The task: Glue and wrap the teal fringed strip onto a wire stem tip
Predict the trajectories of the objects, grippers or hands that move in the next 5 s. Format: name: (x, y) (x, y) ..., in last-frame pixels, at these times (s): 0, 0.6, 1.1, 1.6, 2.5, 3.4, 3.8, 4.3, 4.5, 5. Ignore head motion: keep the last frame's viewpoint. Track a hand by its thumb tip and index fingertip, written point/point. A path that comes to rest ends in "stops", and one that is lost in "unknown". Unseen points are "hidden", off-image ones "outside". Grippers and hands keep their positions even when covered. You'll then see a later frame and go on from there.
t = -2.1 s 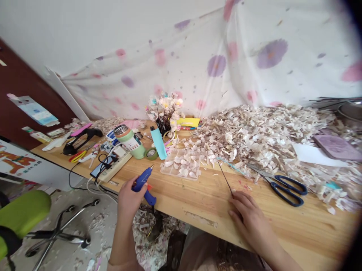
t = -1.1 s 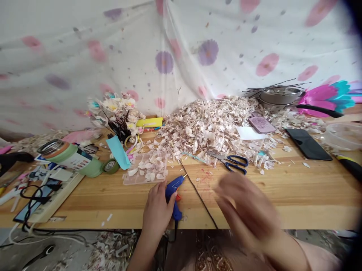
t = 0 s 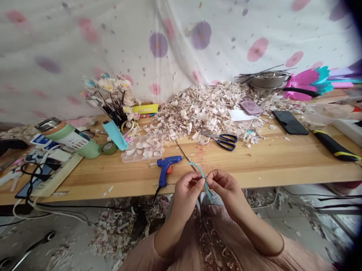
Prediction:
teal fringed paper strip: (204, 180) (205, 206) (204, 205) (197, 200) (199, 207) (199, 200) stops
left hand: (204, 179)/(204, 178) (209, 217)/(208, 218) (204, 208)/(205, 212) (194, 185)/(195, 189) (194, 191)/(198, 198) (197, 196)/(199, 199) (197, 197)/(197, 202) (197, 197)/(197, 200) (197, 197)/(197, 200) (198, 201)/(198, 201)
right hand: (205, 178)/(208, 183) (210, 223)/(213, 226) (203, 216)/(208, 214) (192, 203)/(199, 204) (199, 188)/(201, 189) (196, 184)/(199, 190) (199, 183)/(202, 191) (198, 187)/(202, 194) (195, 195)/(197, 195) (198, 190)/(202, 190)

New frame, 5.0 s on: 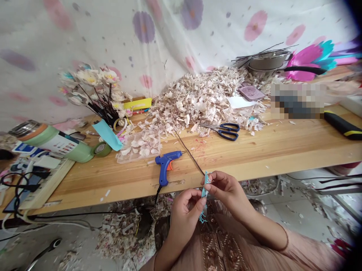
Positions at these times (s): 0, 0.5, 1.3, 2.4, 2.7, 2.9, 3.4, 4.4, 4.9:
teal fringed paper strip: (204, 196) (206, 192) (210, 182) (207, 181) (211, 178) (207, 179) (210, 179) (214, 180) (212, 181)
left hand: (204, 198)/(204, 199) (207, 203)/(203, 192) (205, 199)/(197, 180) (203, 198)/(192, 180) (200, 196)/(189, 179) (200, 196)/(189, 178) (199, 198)/(189, 180) stops
right hand: (203, 187)/(208, 186) (206, 184)/(210, 183) (208, 181)/(215, 178) (205, 196)/(205, 185) (207, 190)/(210, 191) (206, 191)/(204, 185) (204, 195)/(203, 189) (206, 190)/(206, 193) (203, 197)/(205, 200)

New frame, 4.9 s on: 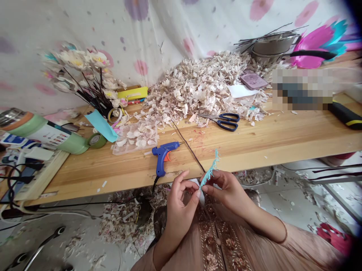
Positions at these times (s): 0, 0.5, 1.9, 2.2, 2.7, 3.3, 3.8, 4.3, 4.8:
blue hot glue gun: (163, 151) (163, 151) (163, 151) (163, 151) (163, 151) (163, 151) (167, 155) (215, 172) (245, 171)
teal fringed paper strip: (210, 171) (195, 195) (181, 183) (175, 181) (142, 179) (133, 188) (137, 189) (156, 172) (164, 159)
brown wire stem: (188, 145) (188, 145) (188, 140) (193, 142) (203, 155) (212, 129) stops
left hand: (197, 189)/(188, 172) (193, 181)/(192, 177) (177, 177)/(176, 177) (166, 173)/(168, 173) (138, 169)/(136, 166) (125, 181)/(123, 179) (131, 182)/(133, 180) (150, 175)/(153, 174) (169, 135)/(171, 136)

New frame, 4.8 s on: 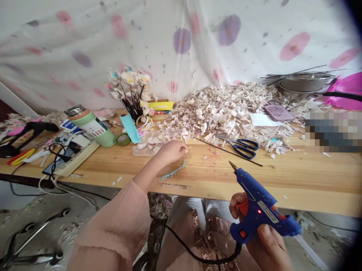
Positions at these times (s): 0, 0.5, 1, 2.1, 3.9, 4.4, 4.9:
blue hot glue gun: (258, 205) (283, 209) (311, 214) hidden (222, 204) stops
brown wire stem: (228, 151) (230, 155) (202, 159) (206, 198) (192, 177) stops
left hand: (185, 148)/(187, 150) (228, 156)/(224, 152) (196, 134)/(200, 131) (218, 188)/(214, 180) (196, 181)/(193, 183) (196, 182)/(194, 185) (194, 180)/(195, 183)

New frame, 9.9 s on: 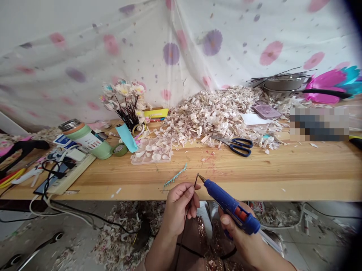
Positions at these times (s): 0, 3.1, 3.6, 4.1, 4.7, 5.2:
left hand: (196, 186)/(200, 189) (196, 185)/(194, 187) (196, 185)/(195, 188) (195, 186)/(192, 189) (194, 184)/(194, 189) (195, 185)/(196, 190)

